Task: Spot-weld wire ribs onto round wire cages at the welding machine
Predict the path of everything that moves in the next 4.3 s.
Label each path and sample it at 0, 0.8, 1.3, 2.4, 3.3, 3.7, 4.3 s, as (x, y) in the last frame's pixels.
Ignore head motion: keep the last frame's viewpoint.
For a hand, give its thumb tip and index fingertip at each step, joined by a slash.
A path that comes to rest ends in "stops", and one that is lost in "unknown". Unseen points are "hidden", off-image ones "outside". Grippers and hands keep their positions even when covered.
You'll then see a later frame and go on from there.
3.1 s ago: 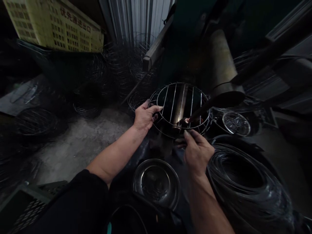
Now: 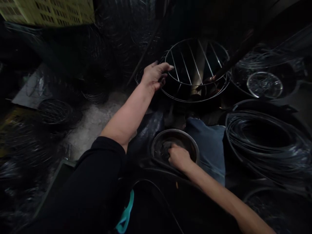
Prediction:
left hand: (171, 69)/(161, 63) (180, 75)/(164, 68) (182, 72)/(168, 67) (180, 69)/(161, 66) unknown
right hand: (173, 156)/(169, 155) (217, 106)/(213, 103) (210, 91)/(207, 92) (209, 89)/(209, 90) (172, 156)/(169, 157) (205, 114)/(202, 111) (209, 91)/(209, 89)

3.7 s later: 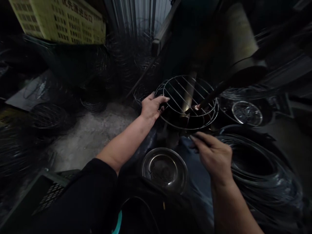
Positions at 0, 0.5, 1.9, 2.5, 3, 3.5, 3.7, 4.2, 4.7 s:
round wire cage: (188, 102) (189, 98) (192, 100) (190, 98) (190, 99) (192, 97) (192, 96) (190, 97) (190, 98)
left hand: (169, 98)/(160, 90) (170, 98)/(161, 93) (172, 99)/(168, 95) (170, 96)/(161, 92) (171, 94)/(162, 91) (172, 92)/(163, 86) (172, 91)/(161, 85) stops
right hand: (192, 138)/(190, 135) (194, 118)/(195, 116) (195, 119)/(190, 116) (194, 119)/(192, 118) unknown

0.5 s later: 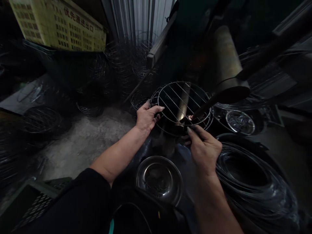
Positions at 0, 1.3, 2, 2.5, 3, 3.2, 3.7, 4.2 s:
left hand: (164, 108)/(155, 102) (166, 109)/(163, 105) (165, 106)/(156, 102) (165, 104)/(157, 100) (166, 102)/(158, 95) (167, 101)/(157, 94) stops

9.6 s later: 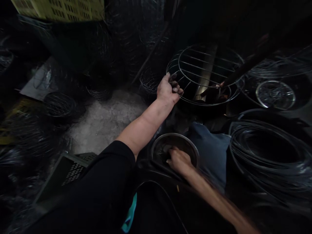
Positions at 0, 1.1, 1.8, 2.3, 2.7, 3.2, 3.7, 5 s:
round wire cage: (206, 75) (212, 69) (211, 65) (212, 69) (211, 69) (209, 74) (206, 79) (204, 92)
left hand: (167, 70)/(176, 74) (172, 75)/(178, 79) (171, 74)/(176, 78) (172, 75)/(177, 80) (172, 75)/(176, 81) (171, 76)/(177, 78) (171, 78)/(178, 80) (166, 95)/(173, 97)
right hand: (171, 159)/(168, 157) (213, 92)/(212, 94) (213, 89)/(213, 90) (214, 95)/(213, 96) (215, 90)/(215, 92) (209, 98)/(210, 99) (220, 105)/(225, 104) (230, 111)/(233, 110)

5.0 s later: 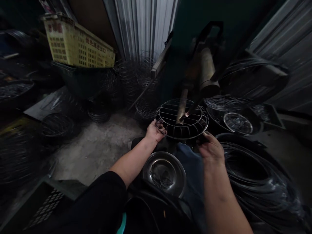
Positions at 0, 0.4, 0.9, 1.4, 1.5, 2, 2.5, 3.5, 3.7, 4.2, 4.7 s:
round wire cage: (181, 119) (181, 119) (186, 110) (190, 113) (189, 114) (186, 118) (182, 119) (182, 115) (181, 114) (181, 114) (183, 126)
left hand: (156, 120)/(161, 121) (157, 120)/(159, 122) (165, 116)/(164, 111) (169, 117)/(169, 112) (168, 119)/(167, 114) (161, 122)/(162, 117) (161, 120)/(160, 115) (164, 118)/(162, 114) (163, 115)/(161, 111) (163, 111)/(161, 108) (166, 132)/(166, 127)
right hand: (201, 133)/(203, 132) (200, 135)/(203, 135) (200, 130)/(204, 128) (203, 134)/(204, 131) (205, 137)/(205, 133) (214, 114)/(215, 111) (206, 122)/(206, 117) (208, 108)/(209, 105) (203, 106)/(205, 105) (205, 108)/(209, 108) (207, 116)/(208, 112)

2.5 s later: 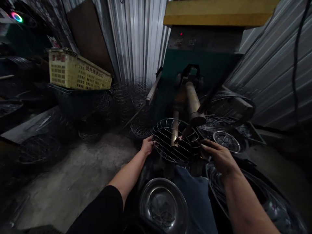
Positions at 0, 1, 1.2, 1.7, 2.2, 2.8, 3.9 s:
round wire cage: (177, 141) (177, 138) (176, 136) (176, 137) (179, 148) (180, 148) (176, 157)
left hand: (157, 142)/(156, 136) (160, 140)/(158, 135) (159, 137)/(157, 132) (159, 133)/(156, 129) (162, 154)/(162, 149) (161, 159)/(162, 154) (153, 160)/(153, 156)
right hand: (200, 145)/(200, 140) (200, 133)/(201, 129) (196, 131)/(197, 129) (197, 133)/(201, 132) (201, 141)/(200, 136) (199, 167)/(199, 160) (199, 174)/(201, 171)

